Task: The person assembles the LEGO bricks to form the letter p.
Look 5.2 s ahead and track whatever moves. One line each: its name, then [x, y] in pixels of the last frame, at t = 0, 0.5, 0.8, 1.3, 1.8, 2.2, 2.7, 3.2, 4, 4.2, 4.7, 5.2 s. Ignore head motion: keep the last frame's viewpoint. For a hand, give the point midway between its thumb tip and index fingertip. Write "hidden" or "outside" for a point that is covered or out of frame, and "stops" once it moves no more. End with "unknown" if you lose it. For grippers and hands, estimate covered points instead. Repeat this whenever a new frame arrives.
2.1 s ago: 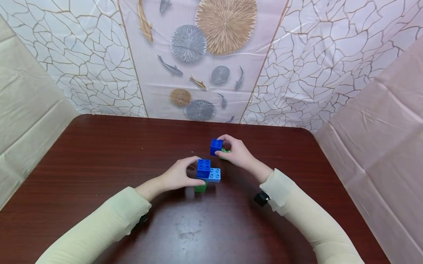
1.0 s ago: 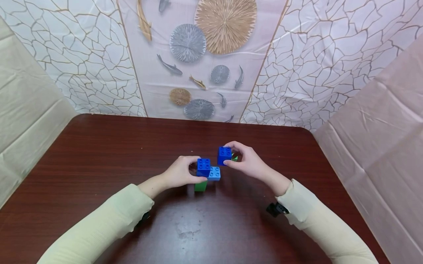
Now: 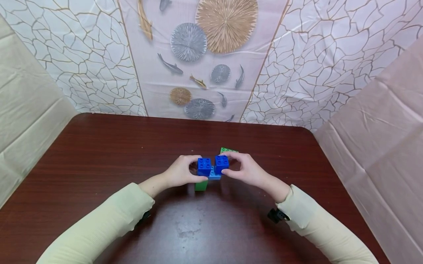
right hand: [224, 164] [225, 164] [226, 164] [225, 164] [225, 165] [225, 165] [225, 165] [225, 167] [222, 166] [222, 166] [228, 160] [235, 146]

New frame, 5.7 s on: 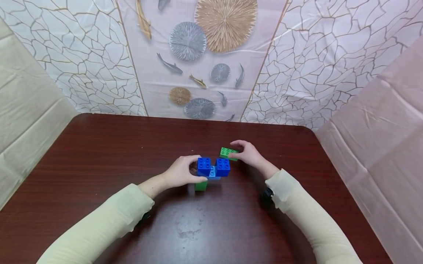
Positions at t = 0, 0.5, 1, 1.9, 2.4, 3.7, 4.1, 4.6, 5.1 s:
green rectangular brick: [229, 153] [229, 153] [230, 151] [232, 145] [233, 140] [212, 158] [212, 159] stops
right hand: [233, 149] [231, 153] [233, 151] [234, 145] [234, 140] [213, 159] [212, 160] stops

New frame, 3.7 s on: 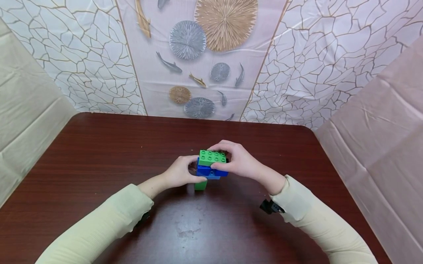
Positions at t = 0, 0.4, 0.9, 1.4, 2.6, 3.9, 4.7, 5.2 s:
left hand: [211, 171] [211, 171] [211, 171] [211, 171] [211, 171] [212, 171] [211, 172] [207, 178]

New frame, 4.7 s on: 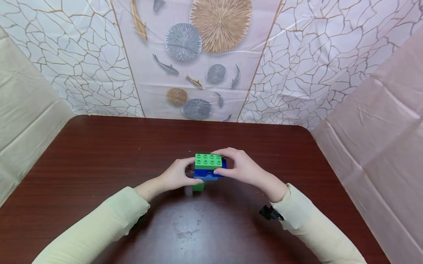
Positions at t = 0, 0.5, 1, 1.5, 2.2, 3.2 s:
dark blue square brick: [223, 166] [223, 166] [220, 166] [223, 152] [220, 150] [217, 154]
green rectangular brick: [208, 161] [209, 161] [209, 154] [213, 138] [210, 137] [207, 143]
green and blue brick stack: [202, 177] [201, 178] [202, 176] [206, 165] stops
left hand: [208, 172] [205, 179] [203, 180] [207, 172] stops
right hand: [216, 163] [217, 162] [220, 156] [225, 138] [222, 138] [219, 145]

